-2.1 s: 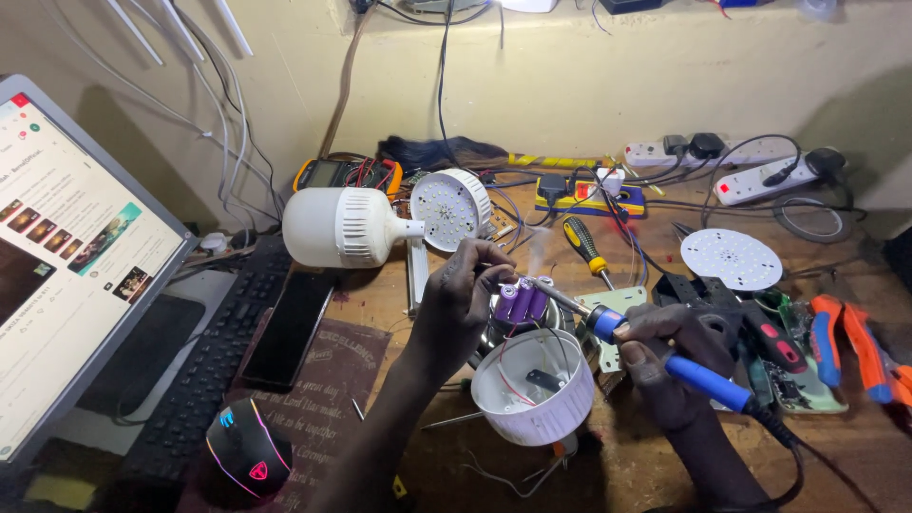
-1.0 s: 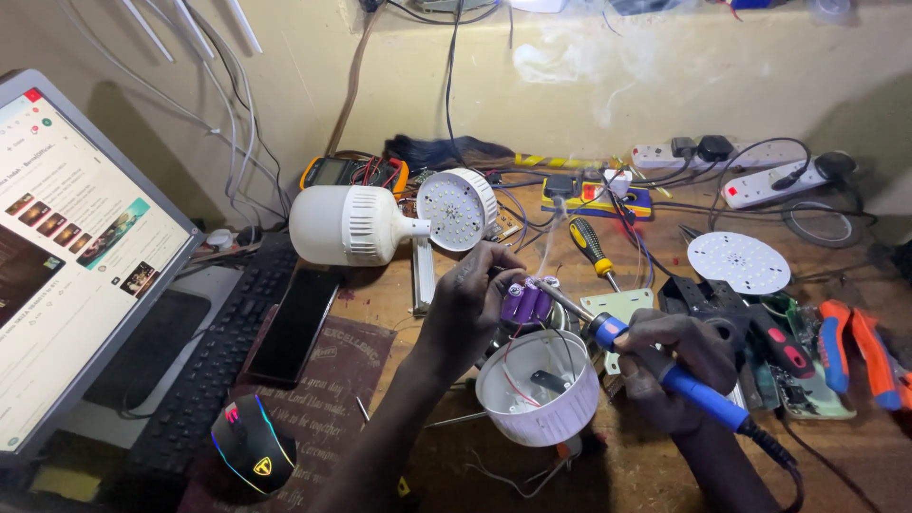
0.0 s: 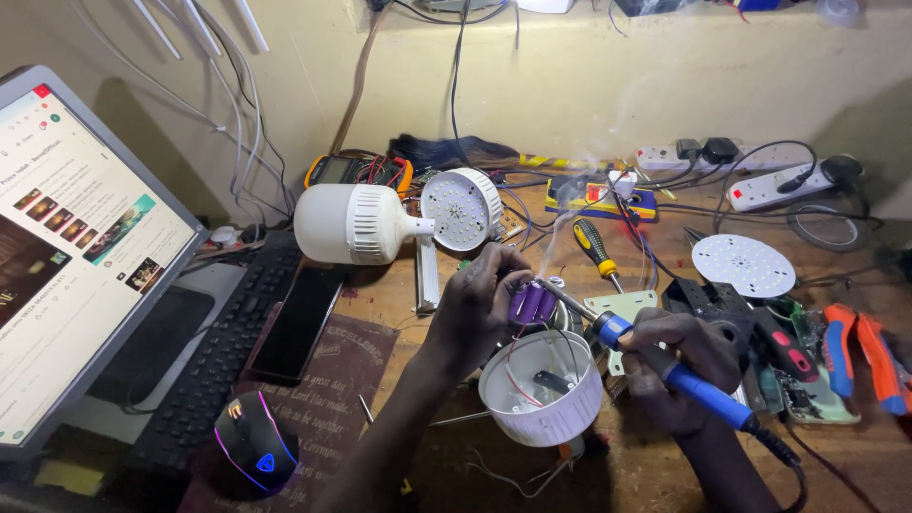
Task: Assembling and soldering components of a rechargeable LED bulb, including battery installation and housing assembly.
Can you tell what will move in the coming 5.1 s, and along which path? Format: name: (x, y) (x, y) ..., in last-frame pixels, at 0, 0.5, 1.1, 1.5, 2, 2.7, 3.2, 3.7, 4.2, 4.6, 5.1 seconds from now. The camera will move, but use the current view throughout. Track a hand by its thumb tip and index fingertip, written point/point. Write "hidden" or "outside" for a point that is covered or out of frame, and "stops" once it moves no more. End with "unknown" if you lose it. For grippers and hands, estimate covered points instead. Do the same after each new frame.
blue soldering iron: (656, 359) (668, 342) (590, 263) (590, 262) (587, 267) (587, 266) (636, 278) (654, 362) (656, 364) (668, 338) (600, 268)
left hand: (523, 275)/(521, 275) (520, 276)/(520, 277) (529, 272)/(526, 273) (527, 273)/(525, 274) (528, 275)/(525, 276) (512, 272)/(510, 256) (541, 310)/(537, 288) (538, 309)/(535, 290) (537, 310)/(536, 291) (541, 307)/(536, 291) (542, 307)/(536, 283)
right hand: (630, 354)/(629, 341) (648, 336)/(659, 327) (554, 296)/(584, 242) (553, 296)/(586, 240) (552, 298)/(585, 243) (553, 299)/(584, 244) (620, 283)/(628, 263) (645, 361)/(645, 352) (652, 362)/(649, 347) (661, 338)/(664, 323) (564, 299)/(600, 246)

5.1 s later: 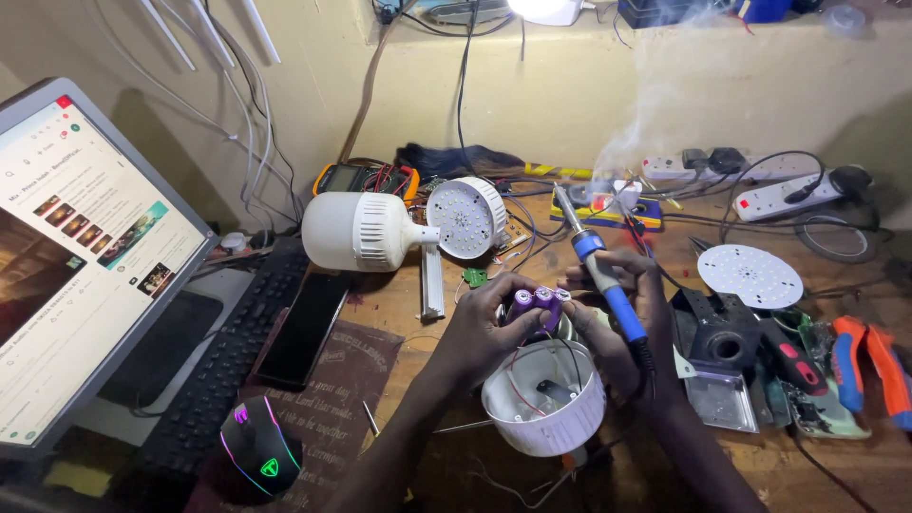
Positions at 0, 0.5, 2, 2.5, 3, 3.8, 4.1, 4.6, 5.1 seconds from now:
blue soldering iron: (603, 276) (605, 276) (658, 369) (659, 342) (667, 342) (667, 342) (622, 290) (589, 287) (611, 278)
right hand: (567, 307)/(603, 255) (564, 303)/(606, 254) (648, 368)/(651, 365) (654, 339)/(659, 332) (659, 339)/(663, 330) (660, 337)/(661, 329) (596, 320)/(619, 278) (560, 343)/(579, 269) (581, 318)/(609, 257)

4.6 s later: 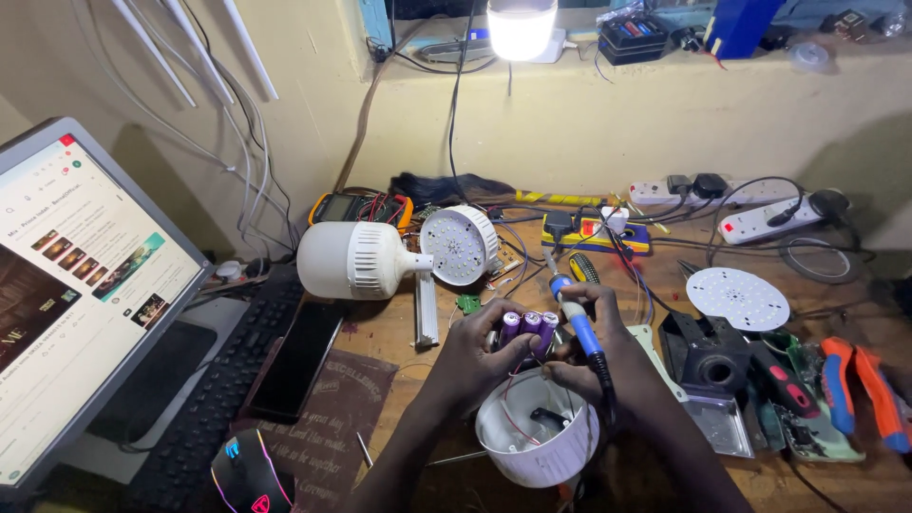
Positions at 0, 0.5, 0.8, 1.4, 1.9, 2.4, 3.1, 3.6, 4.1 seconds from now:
blue soldering iron: (574, 313) (596, 304) (593, 307) (590, 305) (587, 317) (605, 295) (579, 299) (595, 298) (681, 354)
purple three-cell battery pack: (527, 332) (528, 331) (527, 332) (524, 326) (526, 324) (538, 321) (547, 331) stops
open white bulb housing: (537, 427) (541, 424) (533, 421) (524, 420) (510, 414) (522, 417) (537, 430) stops
left hand: (537, 339)/(526, 324) (534, 340)/(527, 317) (538, 345)/(529, 315) (519, 336)/(516, 292) (528, 339)/(526, 324) (539, 331)/(531, 334) (532, 335)/(522, 339) stops
right hand: (547, 370)/(565, 296) (568, 344)/(593, 284) (557, 342)/(598, 287) (554, 337)/(585, 291) (544, 340)/(587, 301) (555, 331)/(604, 283) (541, 342)/(574, 290) (563, 338)/(594, 290) (682, 365)/(681, 350)

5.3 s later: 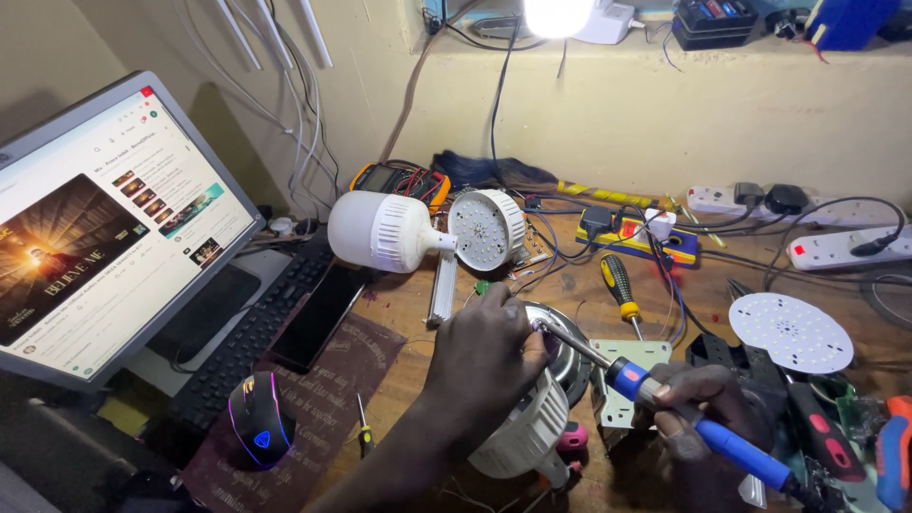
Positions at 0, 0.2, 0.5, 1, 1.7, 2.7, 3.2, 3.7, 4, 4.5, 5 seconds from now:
blue soldering iron: (667, 400) (662, 402) (661, 401) (671, 396) (673, 391) (666, 401) (678, 385) (688, 380) (784, 428) (814, 477) (768, 472)
right hand: (661, 411)/(667, 398) (664, 438)/(661, 392) (653, 418)/(661, 398) (663, 408)/(671, 390) (665, 405)/(673, 386) (662, 416)/(666, 402) (664, 394)/(679, 376) (671, 386)/(688, 367) (798, 421)/(797, 413) (786, 474)/(803, 461) (681, 362)/(653, 338)

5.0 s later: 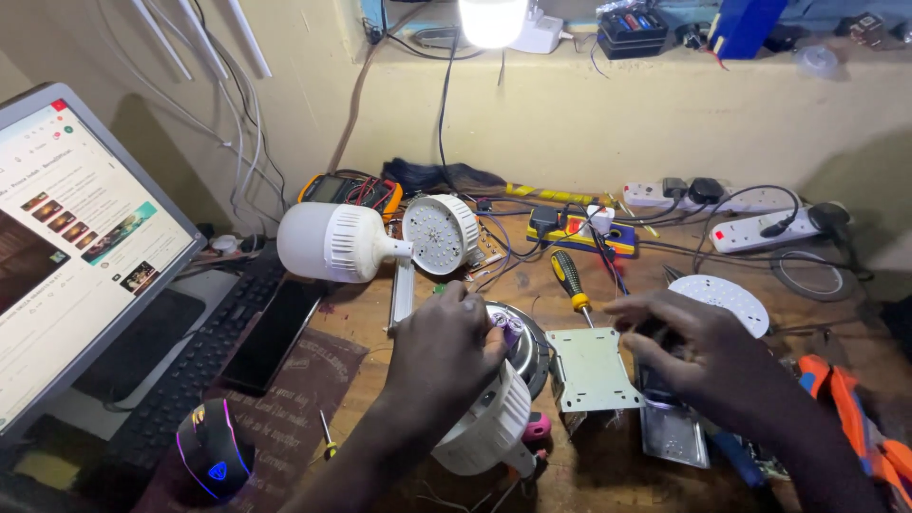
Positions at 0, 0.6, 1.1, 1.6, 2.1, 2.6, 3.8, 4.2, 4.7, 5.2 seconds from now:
purple three-cell battery pack: (503, 328) (485, 329) (477, 329) (461, 352) (473, 345) (454, 370) (477, 402) (463, 422) (457, 424) (453, 403)
open white bulb housing: (484, 425) (475, 418) (456, 413) (463, 420) (465, 374) (456, 386) (452, 425) (433, 428) (426, 406) (444, 403)
left hand: (497, 330)/(476, 339) (465, 351)/(468, 307) (453, 339)/(466, 321) (435, 386)/(443, 368) (416, 347)/(421, 323) (409, 349)/(418, 331) (407, 420)/(420, 405) (366, 435)/(426, 397) (386, 422)/(401, 391) (419, 391)/(423, 381)
right hand: (627, 339)/(602, 320) (494, 345)/(483, 324) (481, 343)/(468, 330) (488, 364)/(459, 344) (497, 365)/(479, 341) (477, 378)/(459, 359) (506, 410)/(494, 390) (494, 429)/(479, 407) (490, 425)/(469, 418) (481, 407)/(459, 395)

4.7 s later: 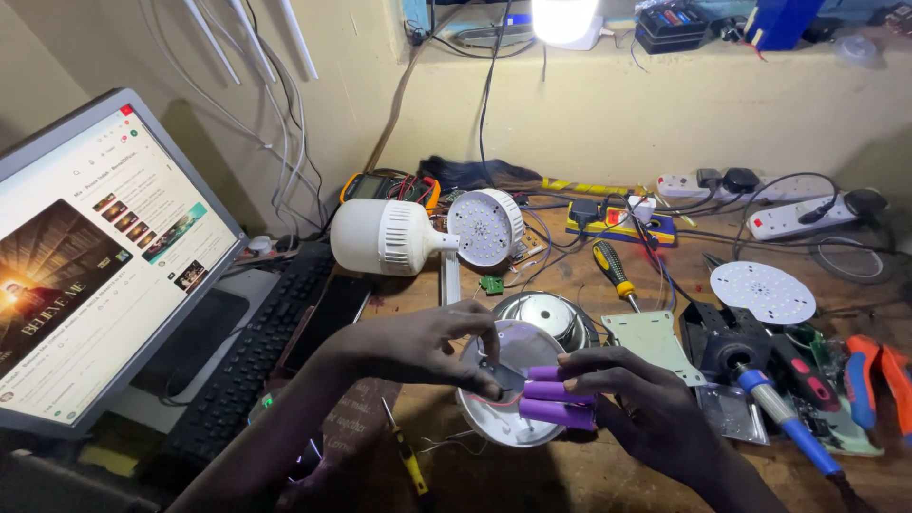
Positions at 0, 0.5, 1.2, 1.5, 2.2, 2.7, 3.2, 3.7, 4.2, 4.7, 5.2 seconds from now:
purple three-cell battery pack: (559, 398) (545, 380) (545, 375) (515, 364) (506, 371) (505, 375) (498, 367) (500, 366) (500, 368) (505, 370) (502, 342)
open white bulb housing: (513, 385) (522, 385) (515, 371) (518, 374) (510, 371) stops
left hand: (492, 396)/(492, 370) (505, 371)/(506, 363) (489, 371)/(499, 333) (484, 362)/(505, 329) (480, 357)/(500, 333) (488, 368)/(502, 333) (480, 354)/(490, 335) (461, 358)/(478, 337) (466, 361)/(486, 333) (457, 362)/(482, 330) (481, 360)/(481, 347)
right hand: (592, 397)/(570, 392) (579, 382)/(557, 370) (583, 374)/(557, 367) (542, 356)/(524, 350) (557, 369)/(509, 353) (502, 387)/(501, 343) (506, 392)/(495, 324) (518, 370)/(498, 348) (503, 379)/(503, 345) (514, 363)/(511, 336) (511, 342)/(524, 334)

